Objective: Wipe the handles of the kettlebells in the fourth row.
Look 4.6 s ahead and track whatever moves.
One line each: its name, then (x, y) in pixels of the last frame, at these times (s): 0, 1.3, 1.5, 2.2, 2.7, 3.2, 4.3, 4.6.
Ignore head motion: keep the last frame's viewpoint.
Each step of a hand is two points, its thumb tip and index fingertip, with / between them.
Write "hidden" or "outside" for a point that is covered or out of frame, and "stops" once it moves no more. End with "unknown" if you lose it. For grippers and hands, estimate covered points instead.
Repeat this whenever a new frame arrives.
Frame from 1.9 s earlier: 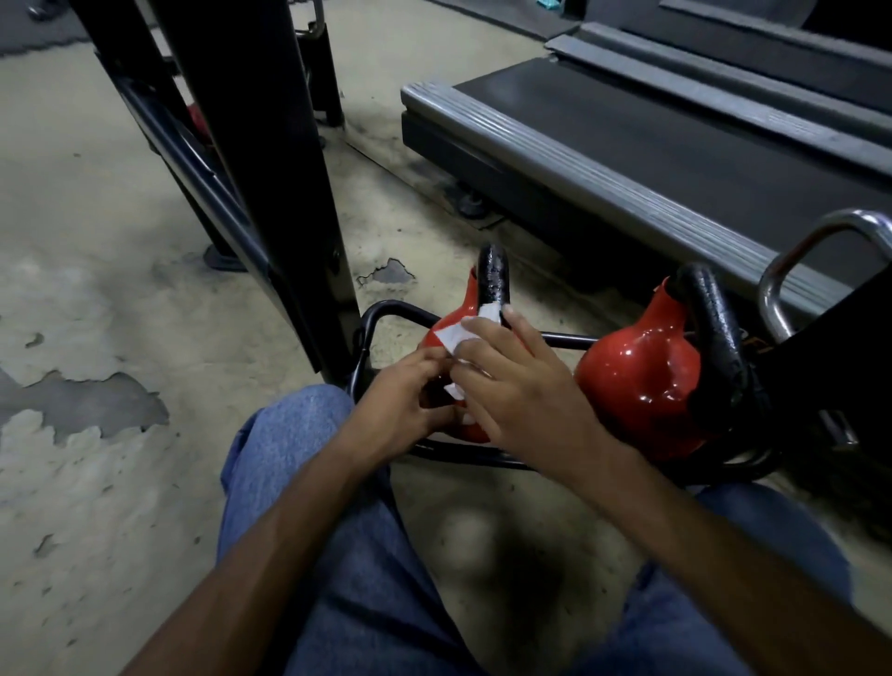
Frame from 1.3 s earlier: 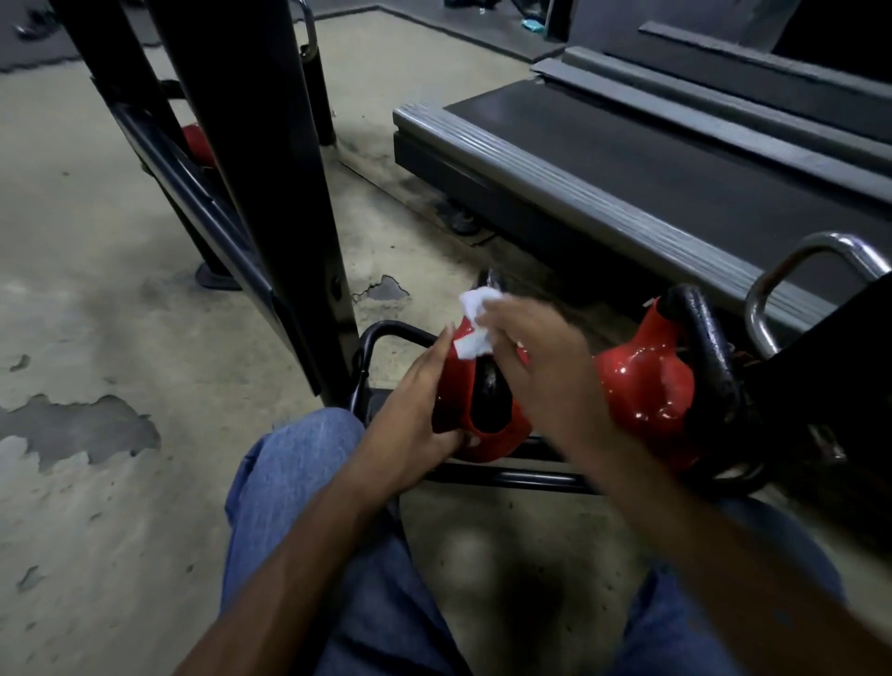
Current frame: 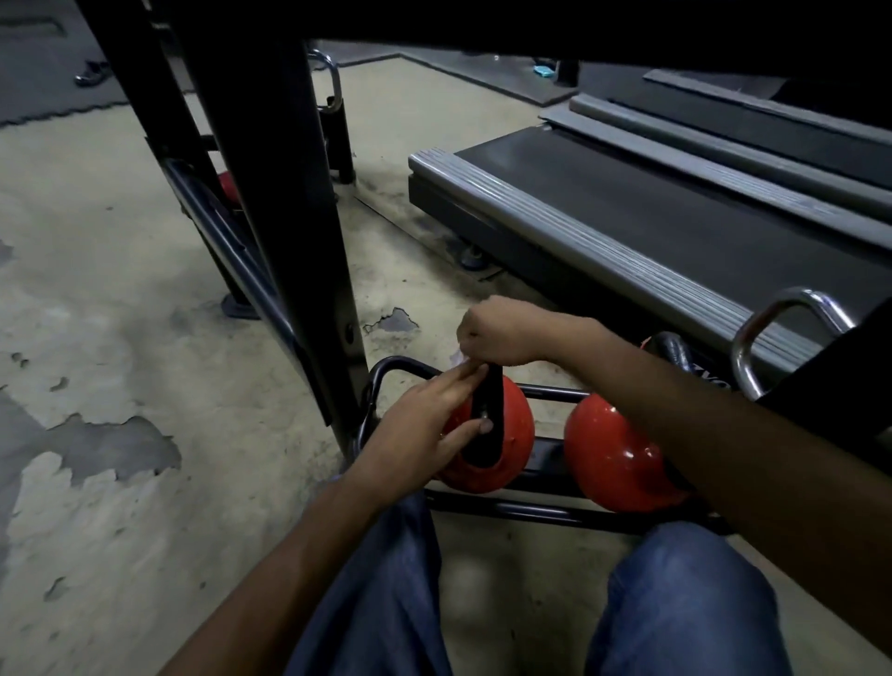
white wet wipe: (459, 357) (445, 411) (457, 378) (522, 399) (444, 434) (492, 448) (664, 326) (691, 359)
left hand: (489, 420)/(484, 359) (481, 459)/(474, 417) (476, 462)/(473, 417) (474, 478)/(472, 431) (462, 472)/(464, 452) (473, 458)/(473, 401) (698, 449)/(694, 371) (694, 449)/(695, 371)
right hand: (472, 339)/(489, 355) (444, 406)/(482, 410) (472, 394)/(448, 384) (511, 411)/(487, 413) (456, 436)/(475, 424) (509, 454)/(494, 448) (680, 321)/(703, 344) (683, 363)/(683, 367)

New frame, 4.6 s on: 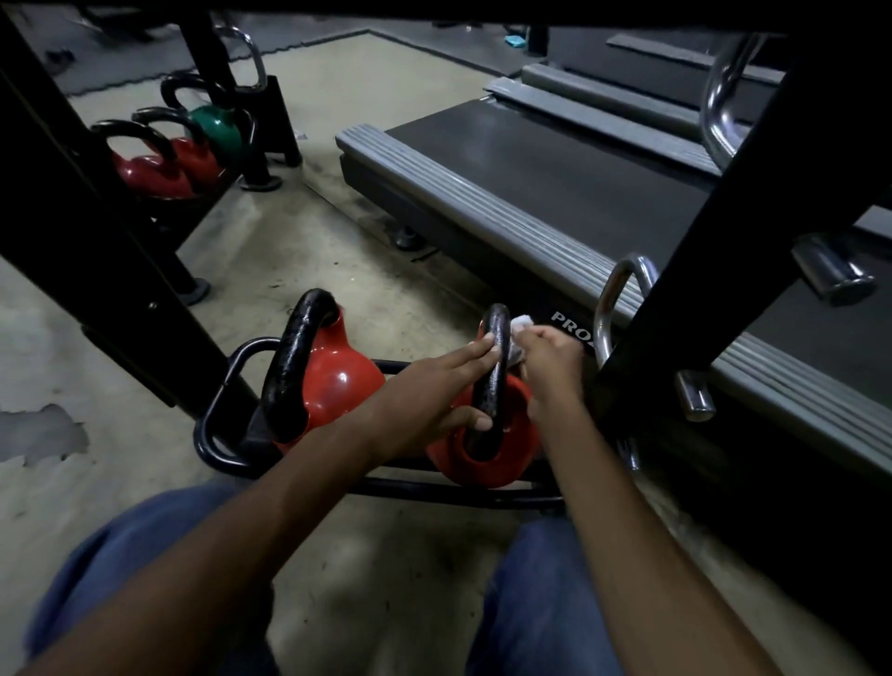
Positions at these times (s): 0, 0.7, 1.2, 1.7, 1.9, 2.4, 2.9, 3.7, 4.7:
white wet wipe: (520, 330) (463, 324) (502, 314) (521, 344) (479, 310) (453, 341) (492, 345) (494, 320) (517, 391)
left hand: (486, 420)/(499, 341) (485, 416)/(485, 348) (481, 419)/(478, 367) (475, 443)/(470, 381) (474, 468)/(467, 383) (470, 463)/(469, 378) (472, 462)/(479, 404) (471, 467)/(475, 415) (474, 470)/(471, 417)
right hand: (514, 335)/(510, 338) (479, 313)/(482, 334) (503, 336)/(493, 342) (510, 367)/(490, 362) (484, 325)/(475, 322) (453, 335)/(493, 343) (502, 368)/(494, 341) (484, 344)/(482, 325) (506, 404)/(485, 409)

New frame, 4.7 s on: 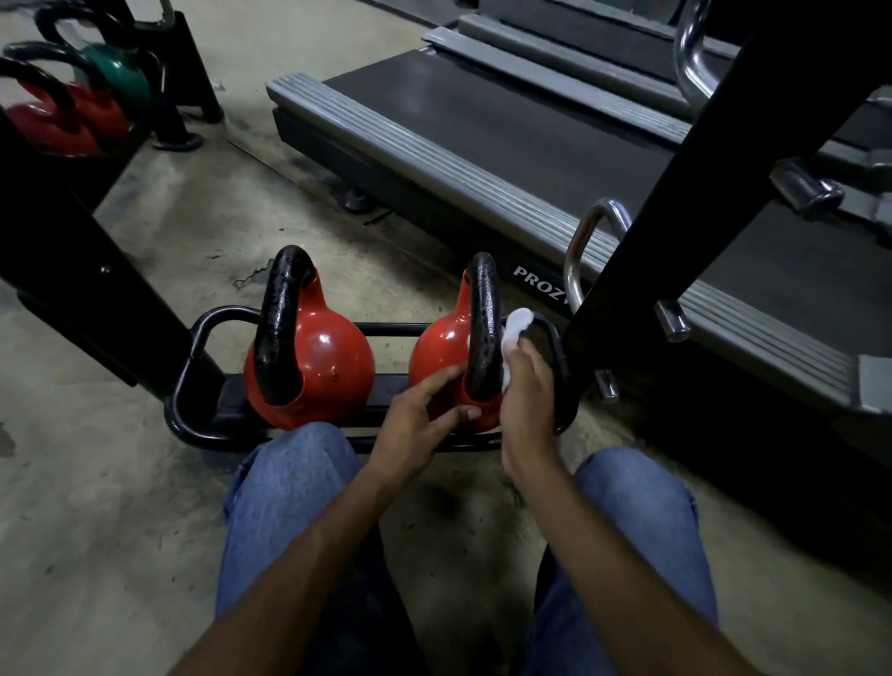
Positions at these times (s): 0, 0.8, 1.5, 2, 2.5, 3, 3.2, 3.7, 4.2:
white wet wipe: (514, 332) (457, 351) (513, 365) (449, 364) (467, 397) (510, 366) (505, 342) (466, 352) (485, 343)
left hand: (479, 411)/(471, 361) (473, 408)/(465, 368) (478, 409)/(470, 360) (478, 409)/(453, 350) stops
right hand: (506, 344)/(482, 353) (480, 358)/(463, 331) (506, 382)/(500, 370) (456, 363)/(474, 356) (490, 385)/(483, 382) (509, 372)/(503, 369) (500, 343)/(483, 335) (500, 381)/(476, 356) (494, 363)/(489, 347)

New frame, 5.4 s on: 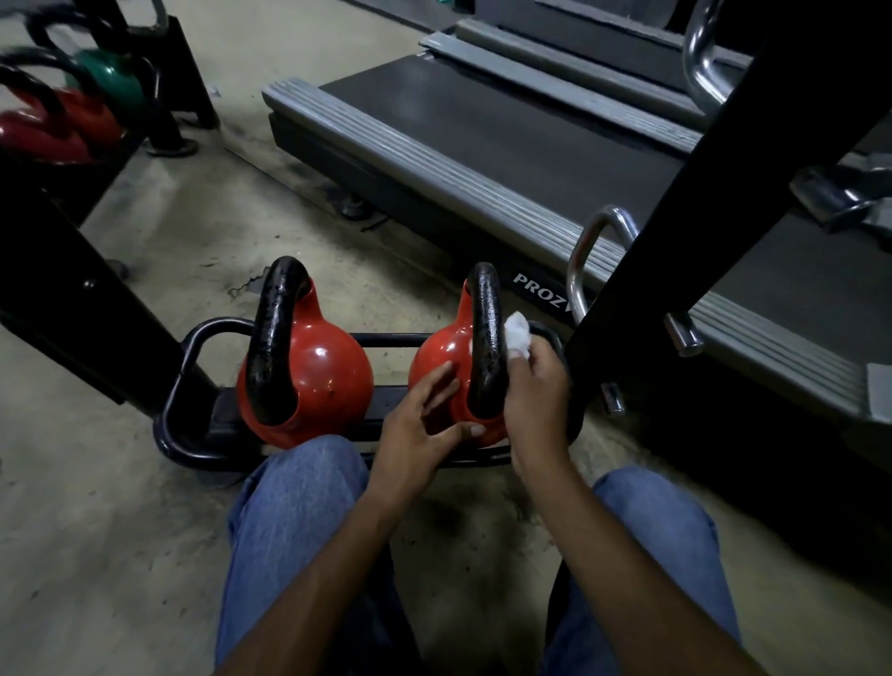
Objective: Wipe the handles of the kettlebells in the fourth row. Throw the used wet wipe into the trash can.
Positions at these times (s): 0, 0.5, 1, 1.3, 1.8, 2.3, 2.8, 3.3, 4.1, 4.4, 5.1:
white wet wipe: (517, 334) (457, 312) (454, 288) (455, 307) (457, 340) (459, 379) (511, 322) (507, 305) (513, 347) (546, 373) (809, 485)
left hand: (477, 431)/(447, 362) (480, 430)/(449, 361) (481, 428)/(451, 359) (483, 427)/(458, 362) (476, 425)/(455, 368) (466, 424)/(456, 370) (488, 418)/(487, 307) (488, 392)/(502, 277) (490, 393)/(505, 266) (545, 384)/(545, 302) (773, 448)/(793, 446)
right hand: (513, 341)/(497, 355) (495, 301)/(468, 306) (453, 270)/(457, 298) (456, 396)/(471, 390) (452, 404)/(471, 399) (480, 427)/(456, 411) (510, 339)/(484, 342) (505, 292)/(481, 292) (518, 346)/(497, 364) (562, 356)/(539, 368) (814, 506)/(830, 465)

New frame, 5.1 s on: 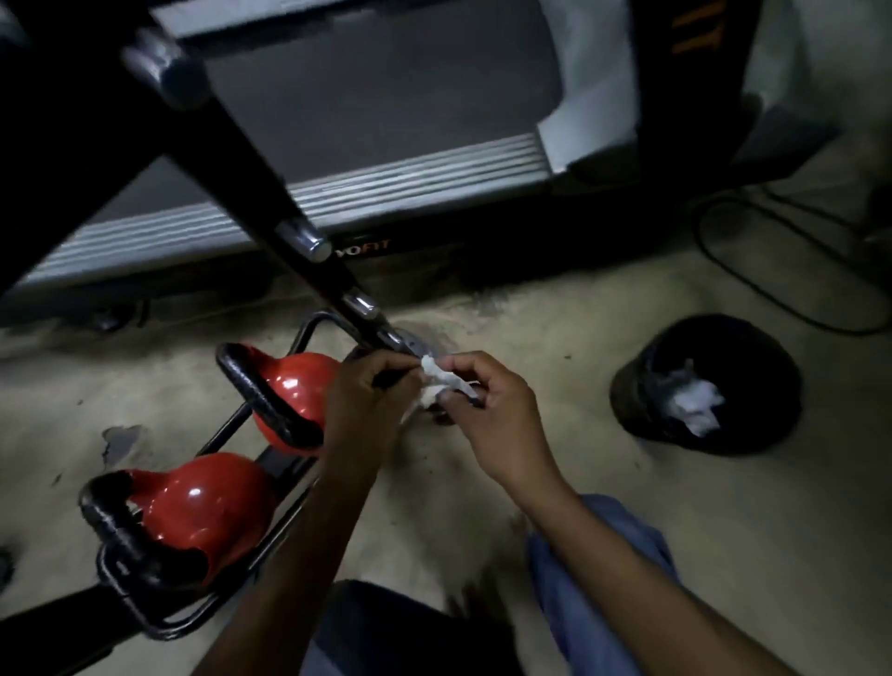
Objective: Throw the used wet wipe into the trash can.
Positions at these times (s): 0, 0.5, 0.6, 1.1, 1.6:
white wet wipe: (440, 382) hidden hidden outside (777, 386)

